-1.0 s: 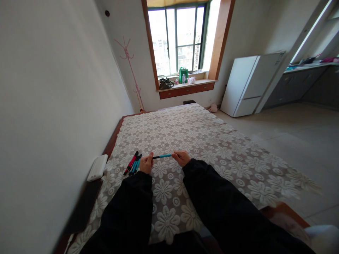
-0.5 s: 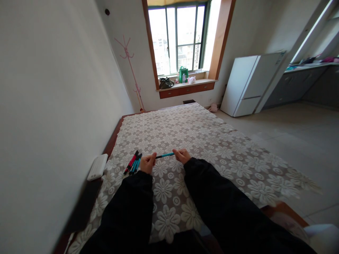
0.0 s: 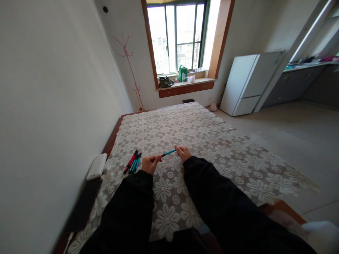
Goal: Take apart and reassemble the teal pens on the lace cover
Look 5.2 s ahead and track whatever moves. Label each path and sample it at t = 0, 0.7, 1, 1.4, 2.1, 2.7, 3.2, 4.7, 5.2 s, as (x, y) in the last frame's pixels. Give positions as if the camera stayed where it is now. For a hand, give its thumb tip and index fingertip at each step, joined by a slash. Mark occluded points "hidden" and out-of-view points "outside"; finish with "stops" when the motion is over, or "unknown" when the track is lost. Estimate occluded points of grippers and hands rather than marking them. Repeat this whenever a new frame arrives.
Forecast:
teal pen with black grip: (168, 153) (168, 153) (173, 149) (174, 148) (177, 148) stops
teal pen barrel: hidden hidden hidden hidden hidden (141, 157) (143, 154) (167, 154) (166, 155)
black pen grip section: hidden hidden hidden hidden hidden (142, 153) (146, 150) (159, 155) (158, 156)
left hand: (161, 156)/(162, 162) (162, 156)/(161, 160) (155, 156)/(155, 153) (145, 161)/(147, 157) (141, 159)/(141, 154) (143, 159)/(144, 154) (145, 155)/(147, 149) (159, 155)/(158, 155) (158, 156)/(159, 157)
right hand: (175, 145)/(180, 154) (174, 148)/(174, 151) (180, 146)/(178, 145) (180, 150)/(178, 146) (179, 150)/(178, 147) (184, 148)/(181, 147) (185, 148)/(181, 145) (172, 152)/(175, 157) (171, 153)/(177, 157)

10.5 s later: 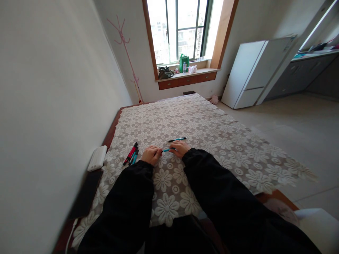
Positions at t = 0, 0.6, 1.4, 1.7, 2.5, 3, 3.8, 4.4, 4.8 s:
teal pen barrel: (166, 150) (173, 145) (171, 150) (171, 150) (170, 151) (174, 151) stops
left hand: (162, 151)/(161, 155) (154, 150)/(159, 147) (153, 152)/(157, 149) (158, 152)/(159, 151) stops
right hand: (168, 151)/(170, 151) (174, 144)/(172, 144) (173, 149)/(171, 149) (172, 150)/(170, 149) (173, 149)/(169, 151) (176, 150)/(173, 151) (174, 146)/(173, 147) (172, 150)/(172, 150) (170, 156)/(170, 153)

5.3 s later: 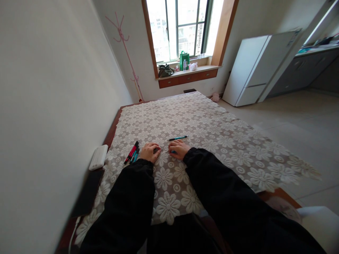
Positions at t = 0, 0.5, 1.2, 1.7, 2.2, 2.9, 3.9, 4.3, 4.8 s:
left hand: (160, 150)/(160, 150) (159, 151)/(161, 151) (160, 151)/(161, 150) (159, 151)/(161, 149) (152, 152)/(155, 147) (157, 150)/(159, 148) (161, 152)/(162, 151) stops

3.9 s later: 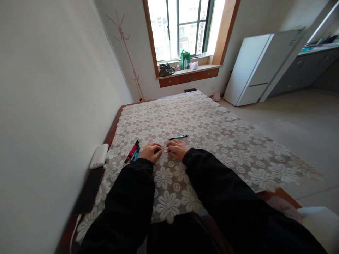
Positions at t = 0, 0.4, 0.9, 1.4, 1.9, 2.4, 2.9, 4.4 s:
right hand: (168, 154)/(168, 153) (168, 154)/(168, 153) (169, 155)/(170, 152) (168, 154)/(168, 153) (167, 153)/(167, 153) (174, 153)/(172, 152) (171, 155)/(170, 153) (173, 149)/(172, 149)

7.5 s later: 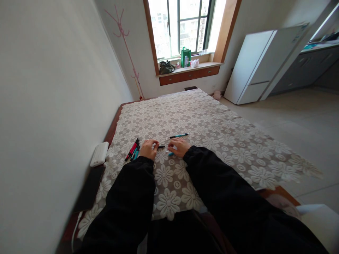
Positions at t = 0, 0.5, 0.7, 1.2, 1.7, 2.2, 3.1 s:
left hand: (158, 144)/(158, 144) (158, 144)/(159, 144) (158, 146)/(159, 146) (159, 147)/(162, 147) (157, 146)/(161, 146) (161, 148)/(163, 148) (165, 150)/(167, 148)

